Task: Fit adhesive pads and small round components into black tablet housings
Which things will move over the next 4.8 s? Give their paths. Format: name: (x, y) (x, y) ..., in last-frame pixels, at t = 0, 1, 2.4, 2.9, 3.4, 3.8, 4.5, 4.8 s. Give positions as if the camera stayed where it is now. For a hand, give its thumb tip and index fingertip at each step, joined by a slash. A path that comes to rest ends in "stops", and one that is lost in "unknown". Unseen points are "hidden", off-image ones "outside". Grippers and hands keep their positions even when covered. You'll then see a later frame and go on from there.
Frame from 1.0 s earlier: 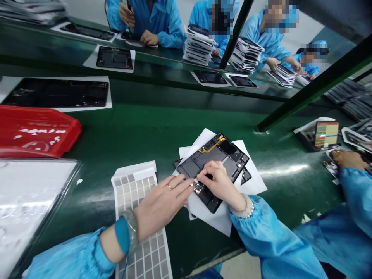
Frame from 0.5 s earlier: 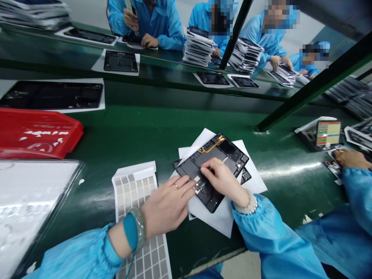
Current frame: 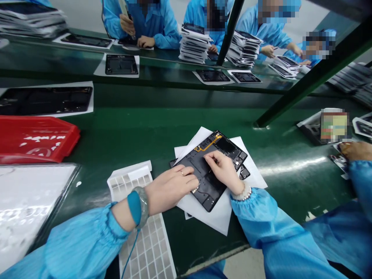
small round component: hidden hidden hidden hidden hidden (18, 249) (13, 249) (2, 258)
left hand: (190, 187)/(190, 190) (192, 192)/(190, 185) (191, 189)/(190, 187) (72, 199)/(80, 205) outside (3, 261)/(31, 256) outside/(1, 264) outside/(10, 262)

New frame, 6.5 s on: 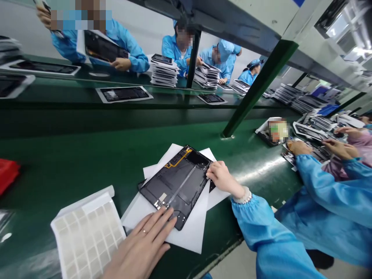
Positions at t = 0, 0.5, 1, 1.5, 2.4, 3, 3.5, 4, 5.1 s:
black tablet housing on white paper: (177, 184) (177, 184) (177, 193) (167, 199) (132, 148) (106, 132) (97, 132) (91, 134) (37, 139)
left hand: (168, 239)/(179, 219) (167, 239)/(179, 219) (149, 245)/(179, 230) (158, 257)/(175, 232) (43, 242)/(75, 217) (76, 246)/(99, 230) (76, 257)/(102, 237) (63, 264)/(95, 244) outside
right hand: (208, 171)/(209, 177) (206, 174)/(208, 175) (207, 156)/(206, 160) (199, 152)/(198, 154) (158, 124)/(162, 124) (138, 135)/(134, 135) (126, 142)/(122, 145) (123, 141)/(115, 145) (76, 211)/(75, 208)

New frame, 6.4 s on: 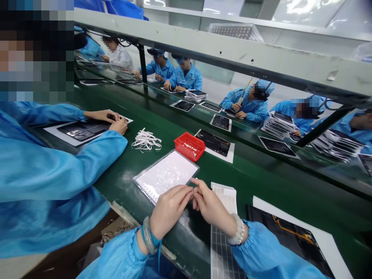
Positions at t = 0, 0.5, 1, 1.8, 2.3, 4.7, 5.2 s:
black tablet housing on white paper: (286, 236) (286, 236) (286, 236) (286, 236) (286, 236) (283, 218) (282, 203)
small round component: (193, 190) (196, 190) (239, 223) hidden hidden hidden hidden
left hand: (189, 192)/(193, 191) (175, 178)/(181, 172) (239, 226)/(235, 231) outside/(279, 274) outside/(276, 272) unknown
right hand: (195, 194)/(189, 182) (197, 193)/(195, 183) (239, 230)/(236, 223) outside outside (351, 267)/(347, 267) (336, 210)/(331, 213)

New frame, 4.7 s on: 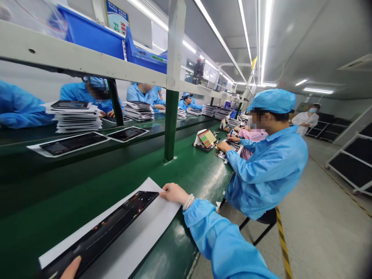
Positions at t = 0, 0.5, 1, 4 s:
black tablet housing on white paper: (102, 236) (101, 215) (85, 182) hidden
right hand: (160, 195)/(161, 197) (134, 172)/(135, 177) (107, 161)/(112, 158) unknown

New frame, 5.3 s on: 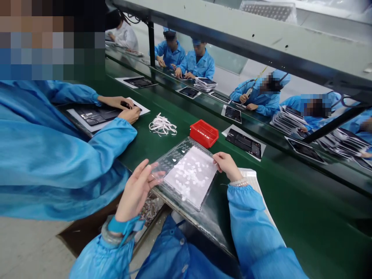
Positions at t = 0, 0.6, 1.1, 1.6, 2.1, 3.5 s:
clear plastic tray with white backing scraps: (183, 172) (104, 243) (114, 225) hidden hidden hidden
left hand: (153, 166)/(154, 160) (54, 271)/(59, 249) (85, 241)/(90, 239) unknown
right hand: (213, 157)/(212, 160) (211, 157)/(212, 161) (213, 163)/(214, 166) (216, 166)/(218, 168) (216, 164)/(215, 166) (203, 170)/(219, 162)

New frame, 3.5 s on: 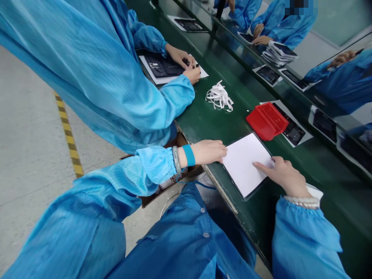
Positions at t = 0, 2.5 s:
left hand: (225, 163)/(222, 160) (226, 169)/(235, 155)
right hand: (255, 160)/(274, 160) (255, 210)/(259, 205)

